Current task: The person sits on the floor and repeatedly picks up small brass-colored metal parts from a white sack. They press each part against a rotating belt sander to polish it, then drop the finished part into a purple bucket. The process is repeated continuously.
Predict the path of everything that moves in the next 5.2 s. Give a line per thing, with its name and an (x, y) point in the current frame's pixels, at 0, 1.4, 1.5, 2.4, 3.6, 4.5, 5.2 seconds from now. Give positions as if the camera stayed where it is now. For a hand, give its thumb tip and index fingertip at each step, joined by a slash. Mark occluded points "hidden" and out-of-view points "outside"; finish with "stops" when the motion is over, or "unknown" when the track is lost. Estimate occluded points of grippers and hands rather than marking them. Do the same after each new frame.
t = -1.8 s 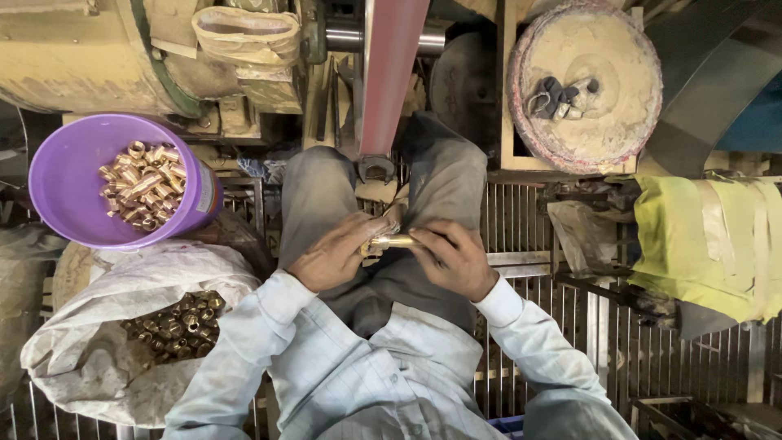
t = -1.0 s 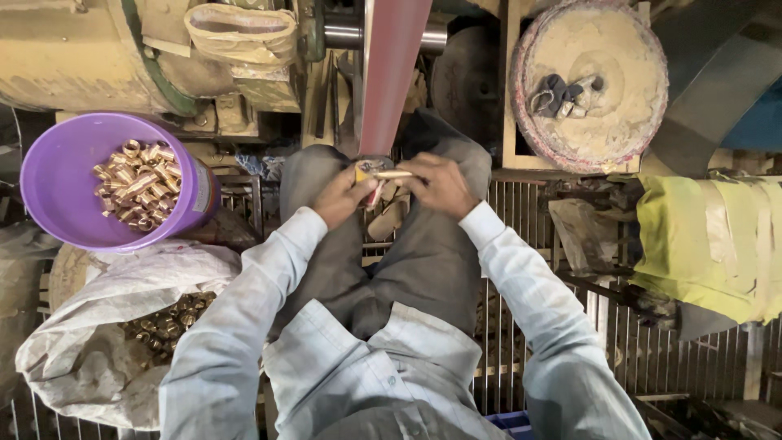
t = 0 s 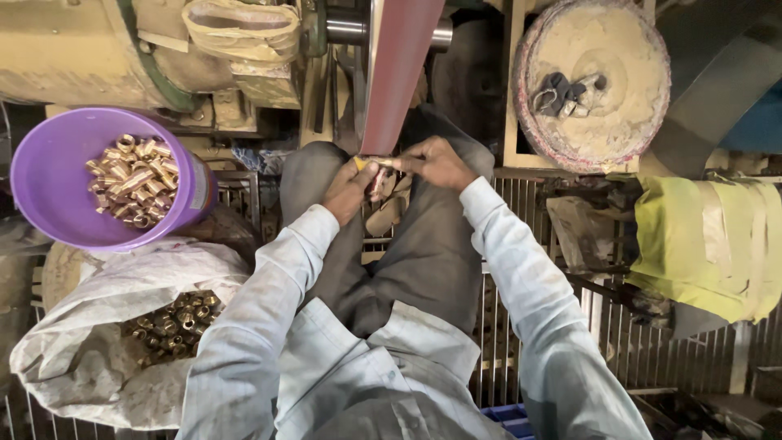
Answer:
brass holding rod: (393, 163) (392, 164) (392, 162) (394, 182) (392, 162) (414, 188) (392, 163)
small brass fitting: (373, 160) (374, 164) (373, 163) (375, 183) (373, 162) (383, 186) (374, 162)
left hand: (374, 164)/(384, 166) (380, 171)/(387, 163) (379, 171)/(388, 162) (375, 194)/(381, 170) (379, 171)/(388, 160) (379, 203)/(387, 175) (379, 172)/(388, 170)
right hand: (396, 164)/(395, 162) (399, 162)/(397, 160) (398, 161)/(398, 166) (405, 188)/(404, 171) (400, 161)/(406, 163) (415, 201)/(405, 182) (400, 168)/(400, 155)

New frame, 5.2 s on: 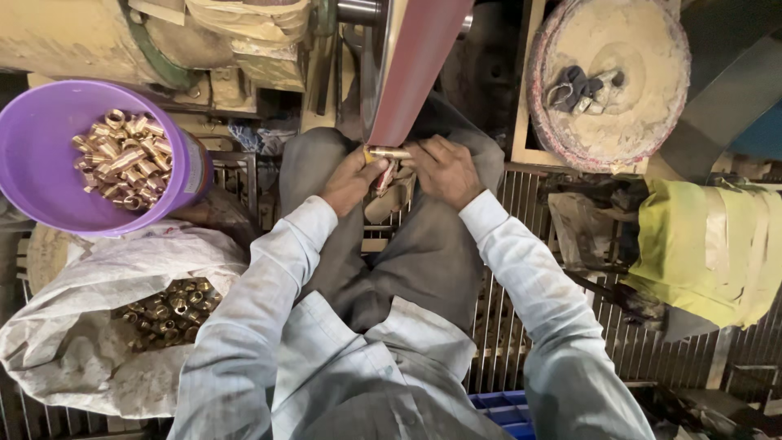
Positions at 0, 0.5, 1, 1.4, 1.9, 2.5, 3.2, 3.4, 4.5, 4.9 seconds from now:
brass holding rod: (400, 154) (395, 157) (394, 238) (353, 292) (295, 288) (329, 266) (349, 291) (349, 292) (364, 292) (383, 290)
small brass fitting: (379, 152) (377, 154) (366, 228) (318, 284) hidden hidden hidden hidden hidden hidden
small brass fitting: hidden hidden hidden hidden hidden hidden hidden hidden (337, 306) (358, 291)
left hand: (384, 162)/(393, 161) (383, 164)/(391, 159) (367, 246)/(373, 213) (329, 303)/(334, 267) (146, 244)/(175, 246) (7, 172)/outside (201, 291)/(178, 288) (201, 295)/(181, 279) (332, 317)/(337, 301) (359, 308)/(364, 292)
right hand: (408, 160)/(409, 147) (402, 155)/(407, 164) (399, 251)/(400, 229) (348, 303)/(349, 278) (305, 305)/(307, 286) (334, 276)/(330, 266) (348, 306)/(350, 297) (346, 306)/(350, 296) (350, 310)/(349, 287) (375, 302)/(367, 281)

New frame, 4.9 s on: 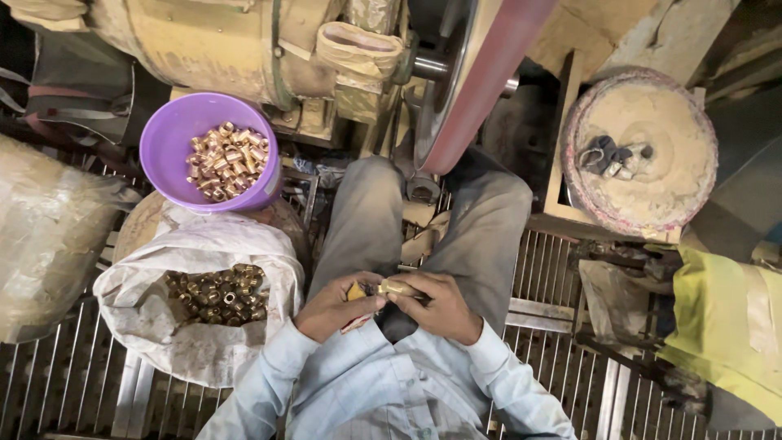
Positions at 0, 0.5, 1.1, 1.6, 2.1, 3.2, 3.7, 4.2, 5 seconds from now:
brass holding rod: (404, 290) (409, 279) (416, 270) (412, 272) (416, 273) (444, 272) (444, 246) (449, 188) (447, 184)
small brass fitting: (382, 288) (385, 269) (393, 261) (398, 266) (402, 266) (420, 264) (421, 241) (429, 185) (431, 183)
left hand: (380, 302)/(387, 291) (382, 276)/(390, 264) (388, 271)/(396, 250) (389, 249)/(398, 234) (397, 245)/(400, 251) (405, 268)/(413, 233) (417, 253)/(423, 236) (430, 193)/(439, 192) (436, 189)/(440, 190)
right hand: (395, 299)/(391, 278) (406, 287)/(410, 265) (413, 278)/(417, 260) (413, 280)/(415, 264) (410, 281)/(409, 262) (441, 283)/(448, 262) (443, 255)/(446, 236) (449, 195)/(451, 183) (449, 192)/(448, 185)

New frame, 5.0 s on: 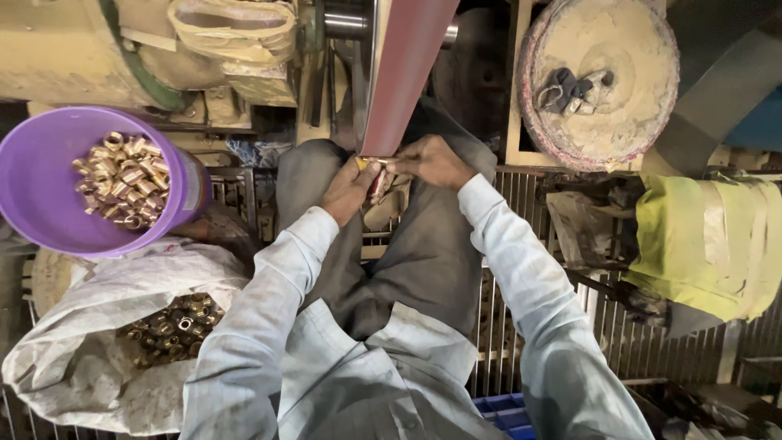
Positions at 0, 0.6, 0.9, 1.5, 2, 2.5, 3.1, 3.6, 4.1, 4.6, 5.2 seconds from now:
brass holding rod: (389, 160) (399, 240) (403, 230) (396, 165) (387, 160) (400, 206) (389, 162) (387, 162) (399, 159) (398, 204) (387, 162)
small brass fitting: (371, 160) (375, 236) (377, 227) (372, 162) (371, 158) (376, 201) (369, 159) (371, 161) (373, 158) (376, 200) (368, 159)
left hand: (378, 167)/(383, 165) (382, 251)/(379, 217) (382, 240)/(384, 210) (378, 170)/(386, 170) (376, 165)/(381, 158) (379, 215)/(378, 188) (378, 169)/(384, 164) (379, 169)/(383, 158) (379, 167)/(383, 161) (379, 215)/(379, 187) (377, 169)/(384, 161)
right hand: (392, 169)/(391, 160) (406, 251)/(406, 229) (410, 240)/(407, 218) (393, 173)/(390, 161) (392, 166)/(392, 159) (405, 216)/(405, 196) (395, 168)/(398, 156) (394, 161)/(401, 162) (395, 152)/(401, 170) (407, 213)/(405, 195) (397, 167)/(396, 154)

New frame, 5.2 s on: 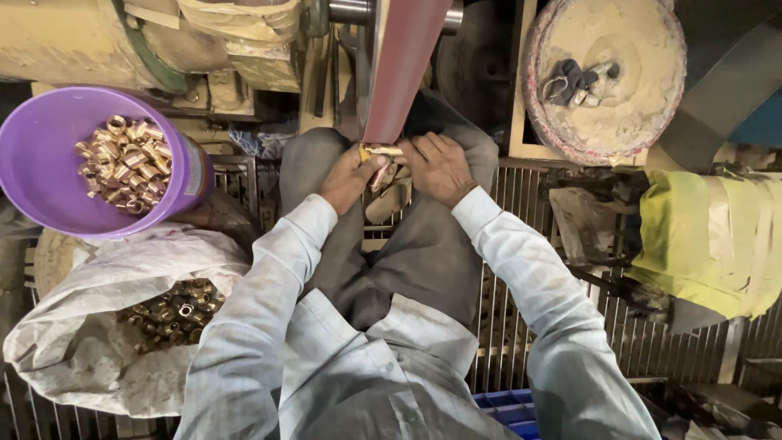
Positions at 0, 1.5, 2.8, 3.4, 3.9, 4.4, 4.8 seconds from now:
brass holding rod: (393, 152) (407, 154) (312, 284) (341, 291) (345, 277) (345, 283) (336, 304)
small brass fitting: (374, 149) (378, 154) (292, 275) hidden hidden hidden hidden
left hand: (383, 159)/(390, 152) (385, 163)/(391, 153) (289, 247)/(303, 257) (52, 177)/(34, 181) (214, 304)/(199, 310) (213, 297)/(200, 286) (270, 314)/(264, 299)
right hand: (404, 157)/(403, 143) (399, 145)/(407, 168) (317, 300)/(333, 287) (342, 303)/(353, 296) (348, 289)/(363, 292) (348, 295)/(354, 292) (339, 318)/(334, 293)

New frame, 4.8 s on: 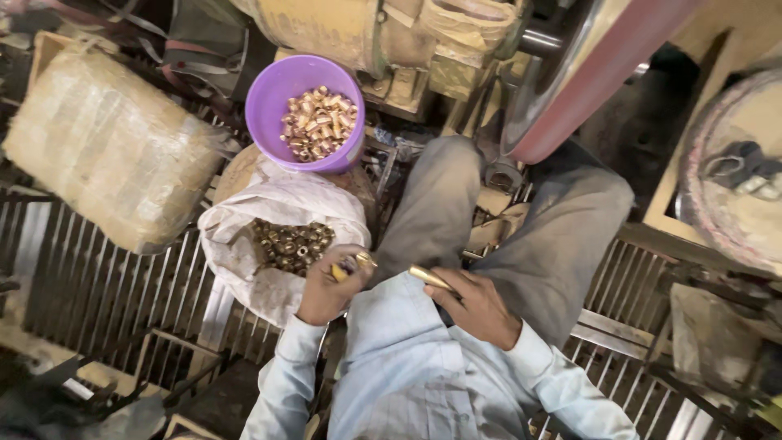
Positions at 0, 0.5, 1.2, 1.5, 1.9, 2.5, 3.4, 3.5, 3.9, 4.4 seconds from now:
brass holding rod: (430, 279) (471, 282) (481, 286) (477, 279) (474, 275) (485, 276) (520, 223) (526, 208) (531, 180) (529, 177)
small brass fitting: (364, 260) (446, 276) (459, 270) (457, 267) (462, 269) (463, 261) (495, 215) (499, 201) (507, 174) (506, 169)
left hand: (369, 271)/(368, 258) (449, 286)/(457, 265) (444, 262)/(455, 247) (451, 253)/(457, 246) (458, 251)/(462, 263) (452, 239)/(464, 247) (493, 223)/(504, 199) (496, 209)/(509, 197) (505, 181)/(514, 185) (509, 173)/(515, 180)
right hand: (429, 291)/(431, 270) (480, 301)/(484, 280) (474, 296)/(484, 275) (476, 291)/(486, 271) (474, 288)/(482, 275) (475, 279)/(475, 268) (522, 234)/(531, 218) (529, 219)/(536, 205) (535, 188)/(539, 175) (532, 184)/(535, 172)

